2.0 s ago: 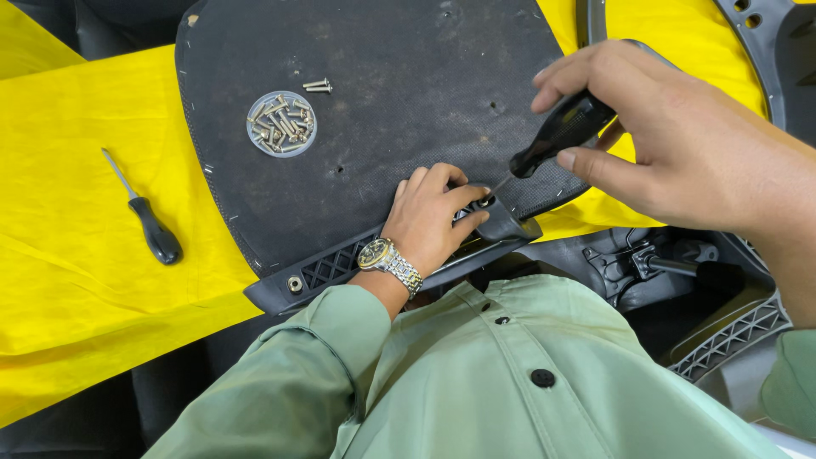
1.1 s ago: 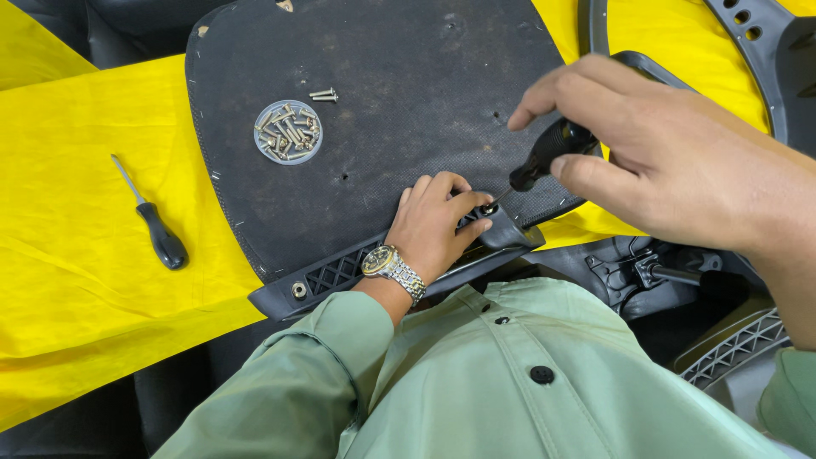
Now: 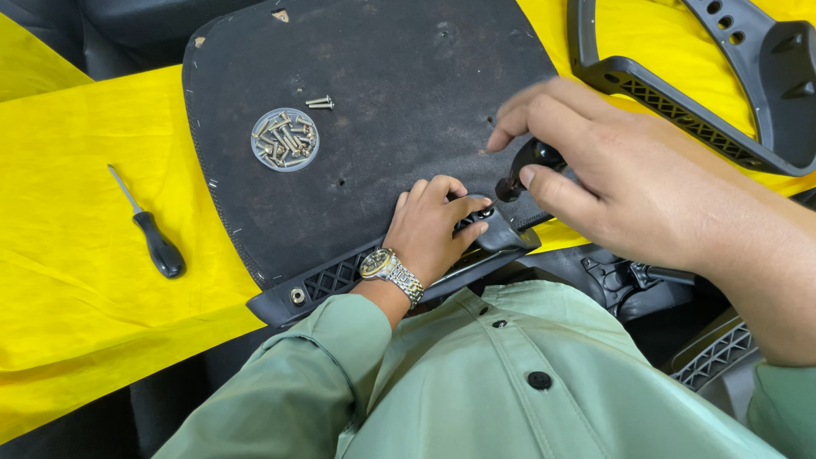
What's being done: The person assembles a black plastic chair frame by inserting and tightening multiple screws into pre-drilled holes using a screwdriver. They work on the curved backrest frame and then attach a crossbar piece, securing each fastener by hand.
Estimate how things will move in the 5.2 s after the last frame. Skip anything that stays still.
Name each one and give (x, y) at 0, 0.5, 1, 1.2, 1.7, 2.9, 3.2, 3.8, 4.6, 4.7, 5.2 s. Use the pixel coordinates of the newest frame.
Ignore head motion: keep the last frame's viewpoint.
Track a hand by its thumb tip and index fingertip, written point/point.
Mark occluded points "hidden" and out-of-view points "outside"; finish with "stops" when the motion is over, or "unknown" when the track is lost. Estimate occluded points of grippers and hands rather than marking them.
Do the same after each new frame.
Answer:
black-handled screwdriver: (532, 163) (546, 154) (556, 145) (543, 168) (548, 173) (537, 183) (547, 173) (542, 180) (550, 175) (553, 172) (557, 177)
right hand: (522, 179)/(510, 142) (531, 182)/(525, 143) (541, 169)/(527, 100) (541, 169)/(503, 124) (540, 196)/(527, 152) (534, 201)/(537, 181) (537, 192)/(556, 160) (523, 196)/(538, 155) (539, 191)/(553, 169) (542, 188)/(560, 163) (544, 200)/(566, 167)

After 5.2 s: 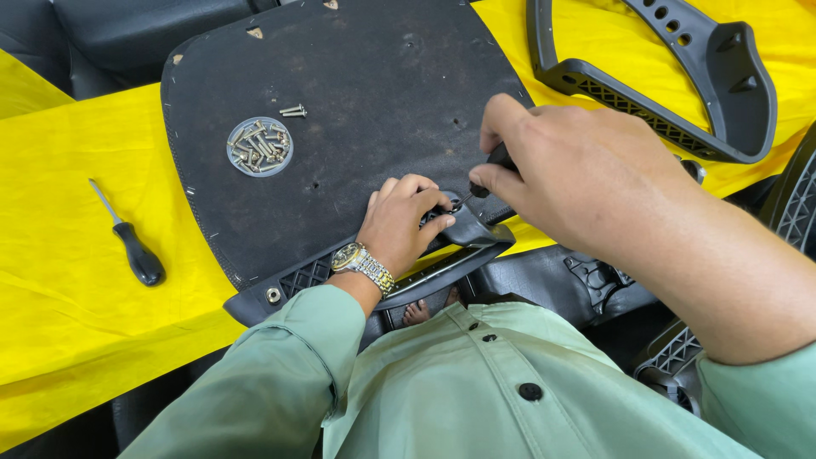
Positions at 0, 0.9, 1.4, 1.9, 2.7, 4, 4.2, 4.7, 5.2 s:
black-handled screwdriver: (498, 159) (478, 169) (485, 172) (493, 165) (485, 171) (485, 147) (485, 158) (486, 153) (490, 153)
right hand: (488, 181)/(507, 150) (471, 187)/(472, 167) (485, 198)/(466, 173) (488, 187)/(473, 147) (482, 193)/(479, 163) (465, 160)/(490, 140) (482, 176)/(477, 132) (474, 172)/(488, 138) (485, 176)/(508, 143)

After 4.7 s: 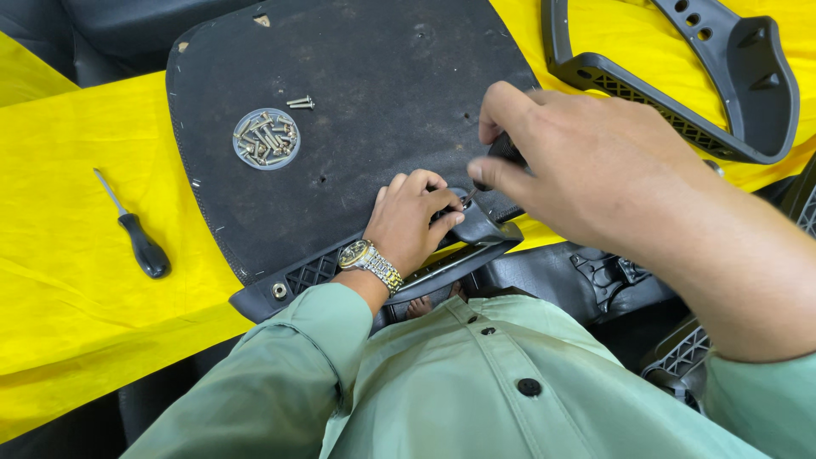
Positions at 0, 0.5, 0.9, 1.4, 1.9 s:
black-handled screwdriver: (501, 153) (505, 153) (496, 162) (497, 168) (510, 168)
right hand: (488, 173)/(503, 137) (499, 177)/(523, 142) (490, 181)/(486, 151) (504, 184)/(478, 140) (516, 195)/(493, 148)

